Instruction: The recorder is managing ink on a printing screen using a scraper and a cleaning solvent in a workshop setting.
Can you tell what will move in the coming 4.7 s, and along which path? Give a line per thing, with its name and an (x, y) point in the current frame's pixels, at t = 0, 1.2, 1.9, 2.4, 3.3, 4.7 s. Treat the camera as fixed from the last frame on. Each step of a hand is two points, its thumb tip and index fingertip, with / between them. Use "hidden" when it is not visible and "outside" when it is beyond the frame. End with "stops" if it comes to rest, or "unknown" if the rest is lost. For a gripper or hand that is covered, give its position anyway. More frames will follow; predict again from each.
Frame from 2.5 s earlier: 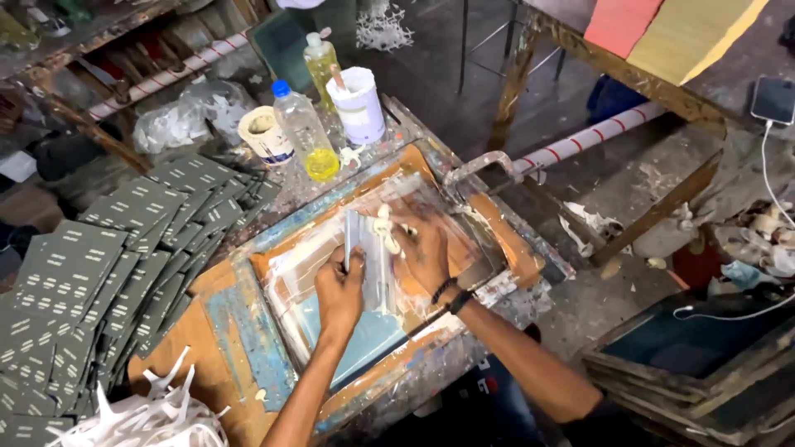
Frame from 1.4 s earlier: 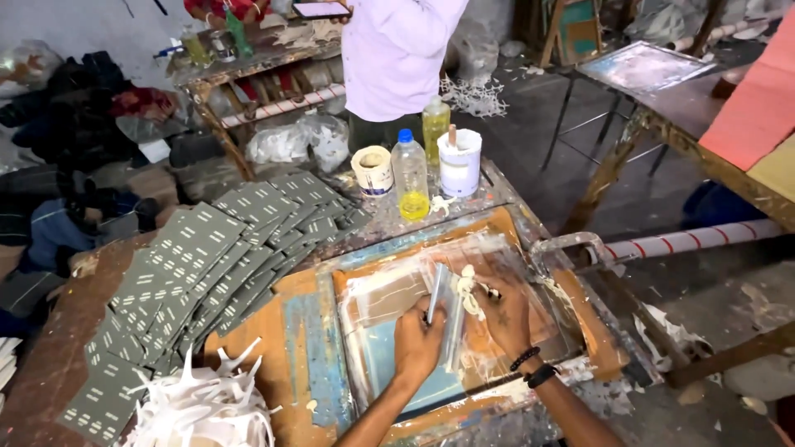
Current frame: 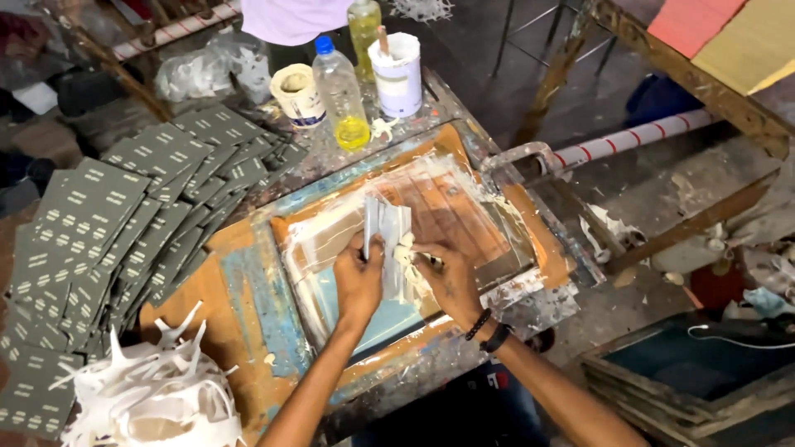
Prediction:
metal squeegee: (388, 243) (404, 235) (399, 228) (379, 217) (373, 220) (373, 206)
small ink-stained rag: (407, 258) (430, 226) (418, 234) (408, 264) (400, 251) (410, 260)
left hand: (377, 240)/(382, 233) (395, 234)/(402, 231) (389, 229)/(398, 229) (367, 217)/(377, 215) (364, 217)/(374, 214) (363, 213)/(371, 207)
right hand: (419, 260)/(416, 247) (429, 240)/(431, 215) (431, 237)/(425, 220) (419, 272)/(410, 253) (414, 255)/(405, 239) (422, 262)/(418, 250)

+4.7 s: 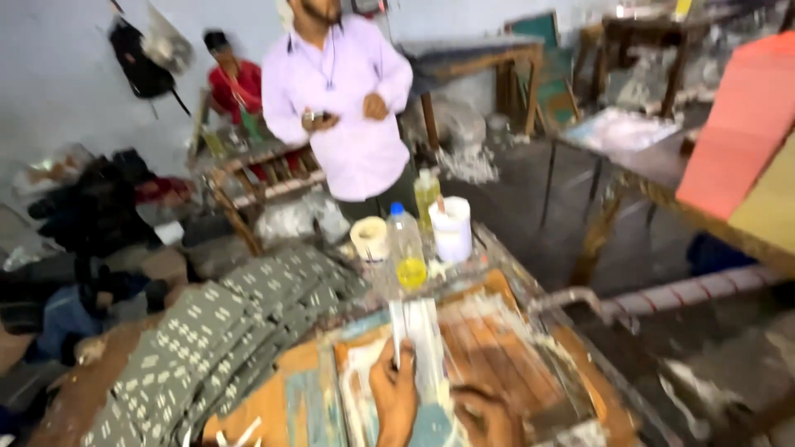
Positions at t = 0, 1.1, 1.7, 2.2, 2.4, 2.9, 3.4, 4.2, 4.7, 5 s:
metal squeegee: (416, 341) (420, 348) (434, 363) (438, 368) (434, 369) (448, 370) (455, 383) (418, 357) (427, 369) (435, 369)
small ink-stained rag: (447, 400) (449, 400) (459, 385) (457, 367) (458, 385) (470, 349) (476, 384) (457, 398) (486, 364) (478, 363)
left hand: (407, 347)/(414, 342) (414, 350)/(421, 346) (426, 362)/(433, 356) (432, 376)/(436, 367) (425, 371)/(429, 362) (441, 373)/(440, 353) (445, 391)/(444, 374) (410, 365)/(418, 366) (409, 366)/(412, 356) (419, 362)/(426, 356)
right hand: (459, 403)/(456, 389) (457, 406)/(454, 392) (466, 393)/(461, 376) (467, 379)/(467, 366) (464, 399)/(460, 380) (473, 361)/(471, 344) (482, 401)/(476, 382) (470, 400)/(465, 381) (502, 371)/(500, 353) (491, 367)/(488, 354)

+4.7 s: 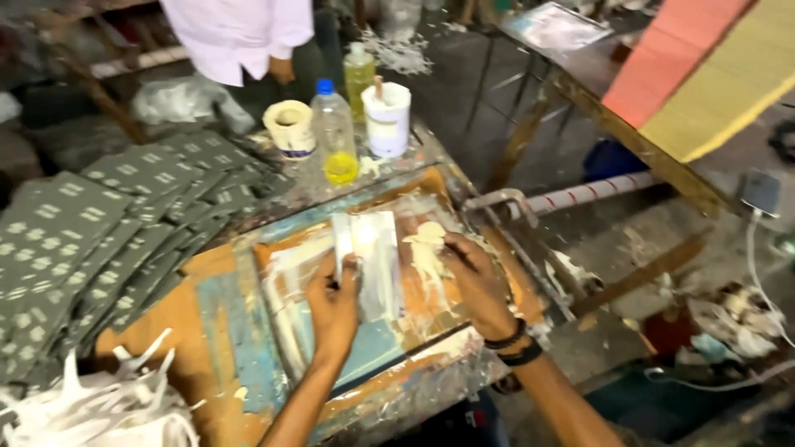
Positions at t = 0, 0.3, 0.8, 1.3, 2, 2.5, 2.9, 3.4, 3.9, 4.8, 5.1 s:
metal squeegee: (368, 261) (377, 261) (386, 259) (394, 258) (390, 260) (382, 244) (372, 236) (377, 246) (390, 256) (363, 235) (348, 238)
small ink-stained rag: (427, 252) (421, 252) (425, 243) (426, 242) (421, 230) (408, 273) (400, 298) (402, 299) (403, 234) (384, 296) (398, 290)
left hand: (349, 260)/(351, 249) (360, 255)/(367, 248) (376, 254)/(380, 242) (386, 258)/(388, 240) (383, 256)/(386, 242) (374, 241)/(377, 230) (362, 234)/(370, 231) (367, 247)/(372, 236) (383, 260)/(376, 235) (357, 240)/(359, 226) (339, 237)/(344, 227)
right hand: (444, 258)/(442, 241) (434, 255)/(431, 243) (439, 251)/(446, 222) (430, 256)/(433, 228) (430, 247)/(428, 221) (416, 283)/(411, 257) (408, 301)/(403, 278) (411, 314)/(404, 290) (411, 249)/(406, 228) (392, 307)/(385, 286) (406, 300)/(402, 280)

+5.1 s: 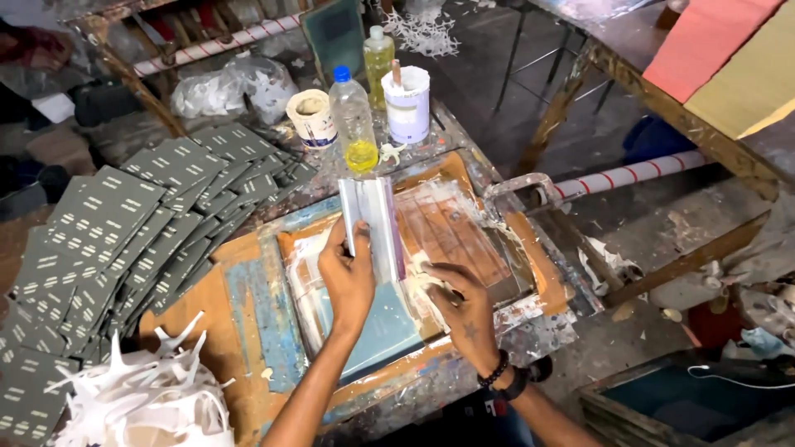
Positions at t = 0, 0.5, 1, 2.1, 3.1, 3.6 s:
metal squeegee: (370, 227) (391, 224) (391, 223) (411, 245) (415, 274) (395, 289)
small ink-stained rag: (420, 279) (408, 273) (408, 273) (426, 252) (430, 262) (411, 305)
left hand: (361, 226)/(366, 216) (388, 242)/(384, 221) (392, 242)/(386, 222) (402, 261)/(395, 235) (410, 284)/(402, 256) (396, 309)/(385, 288)
right hand: (428, 290)/(424, 270) (414, 283)/(412, 261) (415, 282)/(412, 262) (424, 277)/(417, 260) (432, 283)/(425, 264) (420, 322)/(413, 303)

